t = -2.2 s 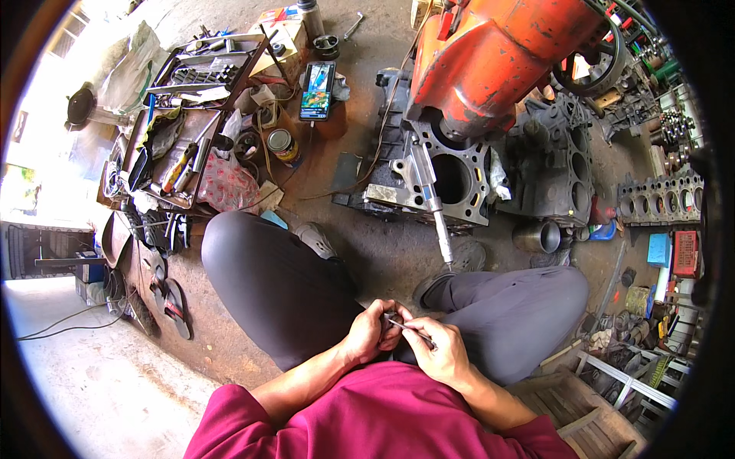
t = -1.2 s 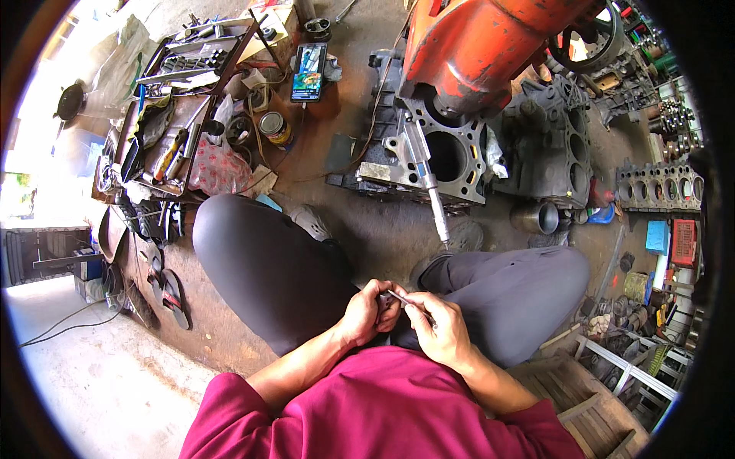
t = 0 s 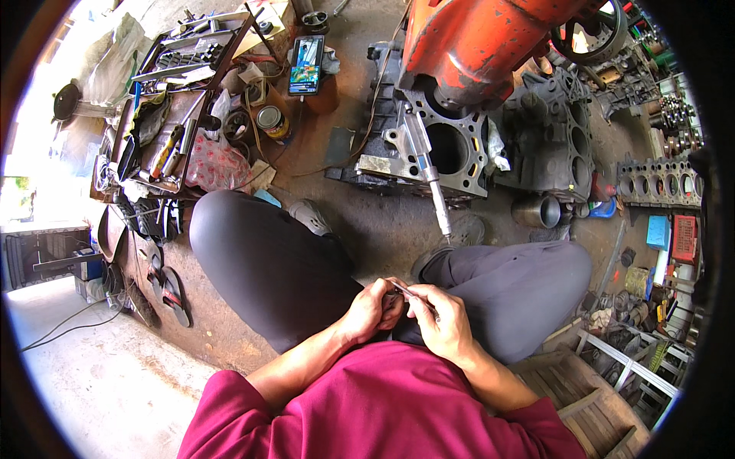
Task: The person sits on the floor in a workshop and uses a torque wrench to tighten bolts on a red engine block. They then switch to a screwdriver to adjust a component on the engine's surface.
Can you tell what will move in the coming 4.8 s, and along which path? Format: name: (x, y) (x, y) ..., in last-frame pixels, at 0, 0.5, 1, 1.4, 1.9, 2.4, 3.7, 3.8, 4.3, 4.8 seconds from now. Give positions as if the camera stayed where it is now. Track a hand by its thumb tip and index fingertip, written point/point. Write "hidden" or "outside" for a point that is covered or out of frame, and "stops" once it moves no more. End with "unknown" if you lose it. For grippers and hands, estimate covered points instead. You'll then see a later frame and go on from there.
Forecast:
short cylindrical steel cutter holder: (390, 297) (385, 297) (381, 290) (379, 292) (381, 291) (383, 297) (374, 313) (374, 312) stops
left hand: (389, 281)/(404, 299) (387, 278)/(404, 296) (380, 269)/(400, 292) (378, 267)/(403, 287) (379, 274)/(400, 293) (381, 272)/(397, 299) (388, 305)/(384, 324) (388, 304)/(385, 323) stops
right hand: (414, 299)/(410, 291) (414, 295)/(411, 287) (416, 294)/(413, 286) (408, 302)/(408, 293) (410, 304)/(404, 303) (403, 308)/(400, 308) (395, 323)/(395, 325) (396, 320)/(397, 327) (394, 319)/(394, 324) (392, 316)/(392, 322)

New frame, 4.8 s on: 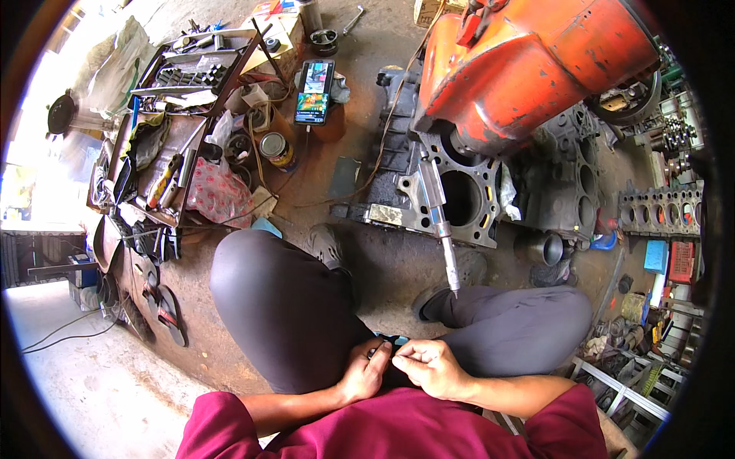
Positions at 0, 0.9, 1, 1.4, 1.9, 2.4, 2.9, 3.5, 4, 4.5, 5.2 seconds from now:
short cylindrical steel cutter holder: (371, 352) (370, 348) (372, 347) (366, 347) (364, 347) (373, 356) (373, 360) (376, 358) (378, 358) (395, 328) hidden
thin T-handle hex key: hidden (401, 360) (397, 357) (403, 364) (399, 362) (412, 373) hidden hidden hidden (430, 341) (580, 249)
left hand: (388, 344)/(384, 364) (343, 314)/(402, 323) (347, 315)/(399, 330) (383, 333)/(379, 348) (381, 332)/(378, 349) (393, 341)/(384, 361) (395, 346)/(383, 365) (395, 344)/(388, 362) (398, 346)/(390, 365) (424, 321)/(398, 335) (168, 151)/(158, 136)
right hand: (395, 361)/(395, 366) (399, 363)/(400, 360) (398, 362)/(400, 359) (397, 368)/(399, 361) (397, 368)/(397, 361) (399, 372)/(400, 368) (403, 362)/(402, 371) (402, 364)/(399, 373) (401, 366)/(401, 373) (436, 347)/(432, 353) (580, 259)/(580, 245)

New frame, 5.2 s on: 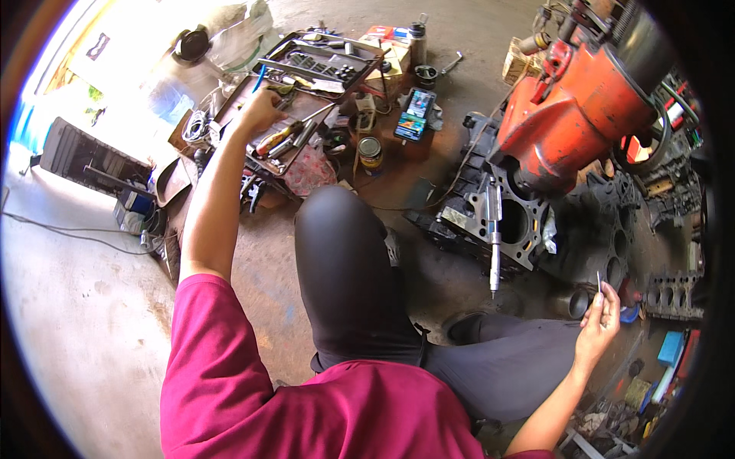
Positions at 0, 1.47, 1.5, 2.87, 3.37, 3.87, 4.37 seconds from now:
long steel micrometer gauge with blue mark: (495, 229) (492, 232) (493, 230) (496, 247) (493, 246) stops
short cylindrical steel cutter holder: hidden (384, 104) (408, 118) (488, 202) (494, 208) stops
thin T-handle hex key: (599, 287) (507, 227) (507, 225) (474, 245) stops
left hand: (284, 118)/(277, 103) (387, 127)/(380, 117) (415, 138)/(407, 127) (493, 214)/(488, 201) (502, 221)/(491, 208) (501, 224)/(489, 210) (503, 224)/(485, 212)
right hand: (599, 295)/(601, 284) (483, 242)/(502, 246) (484, 241)/(501, 247) (470, 253)/(475, 263) (467, 247)/(468, 253) stops

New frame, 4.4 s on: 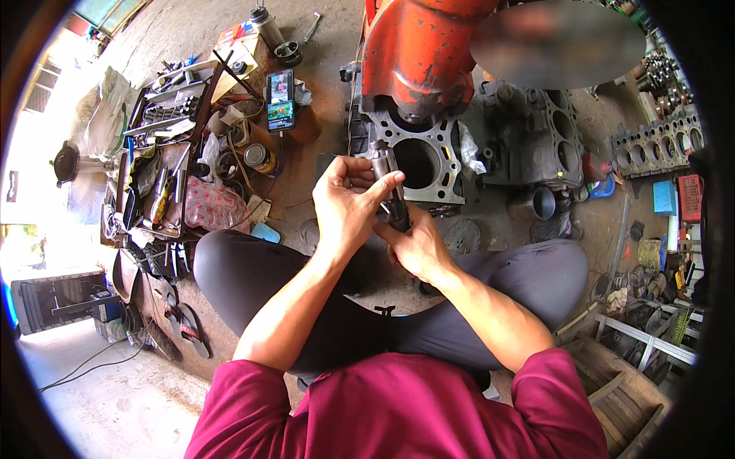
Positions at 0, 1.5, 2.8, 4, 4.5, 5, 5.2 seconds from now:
long steel micrometer gauge with blue mark: (397, 210) (343, 202) (335, 215) (344, 211) stops
short cylindrical steel cutter holder: (381, 168) (306, 147) (295, 151) (305, 148) stops
thin T-handle hex key: (385, 209) hidden hidden hidden hidden (363, 262) (359, 265)
left hand: (399, 176)/(374, 171) (273, 141)/(307, 109) (248, 142)/(299, 103) (271, 148)/(303, 108) (277, 144)/(309, 109) (271, 144)/(311, 112) (270, 145)/(311, 112)
right hand: (372, 223)/(380, 226) (381, 252)/(389, 270) unknown

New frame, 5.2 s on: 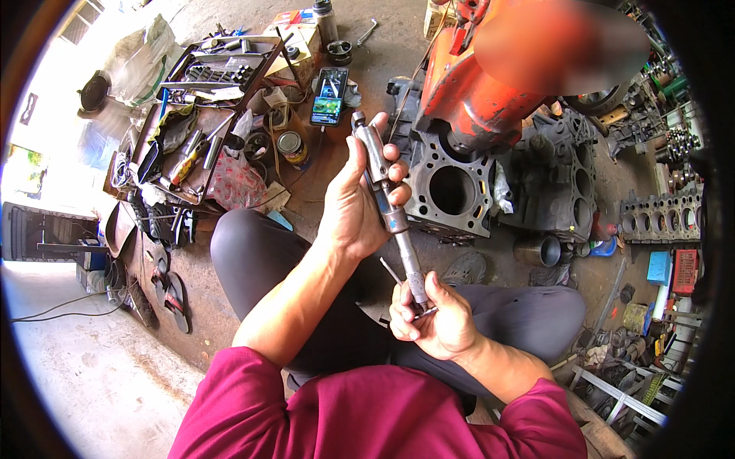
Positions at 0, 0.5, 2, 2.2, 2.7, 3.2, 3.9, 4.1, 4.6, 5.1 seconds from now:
right hand: (438, 270)/(405, 303) (425, 277)/(411, 292) (434, 267)/(407, 304) (432, 269)/(404, 301) (432, 269)/(402, 300) (429, 272)/(401, 299) (426, 276)/(402, 298) (425, 278)/(402, 298) (418, 283)/(409, 293) (435, 270)/(405, 307)

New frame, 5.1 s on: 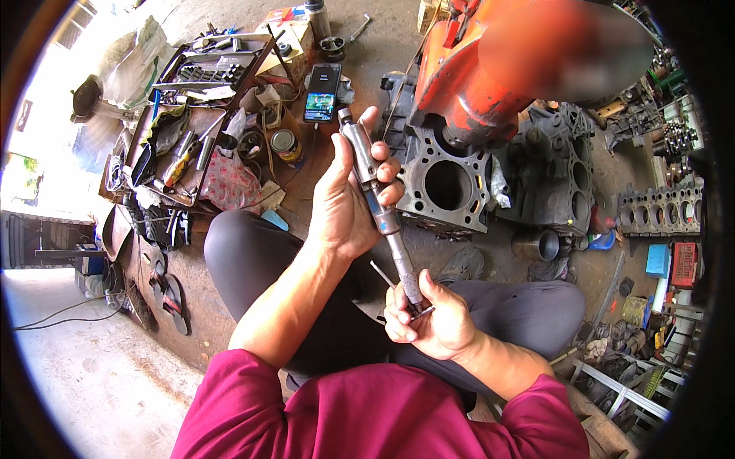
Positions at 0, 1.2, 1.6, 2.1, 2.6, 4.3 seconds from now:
thin T-handle hex key: (386, 278) hidden hidden (393, 269) stops
right hand: (431, 267)/(401, 306) (421, 277)/(408, 288) (420, 276)/(408, 285) (434, 264)/(403, 295) stops

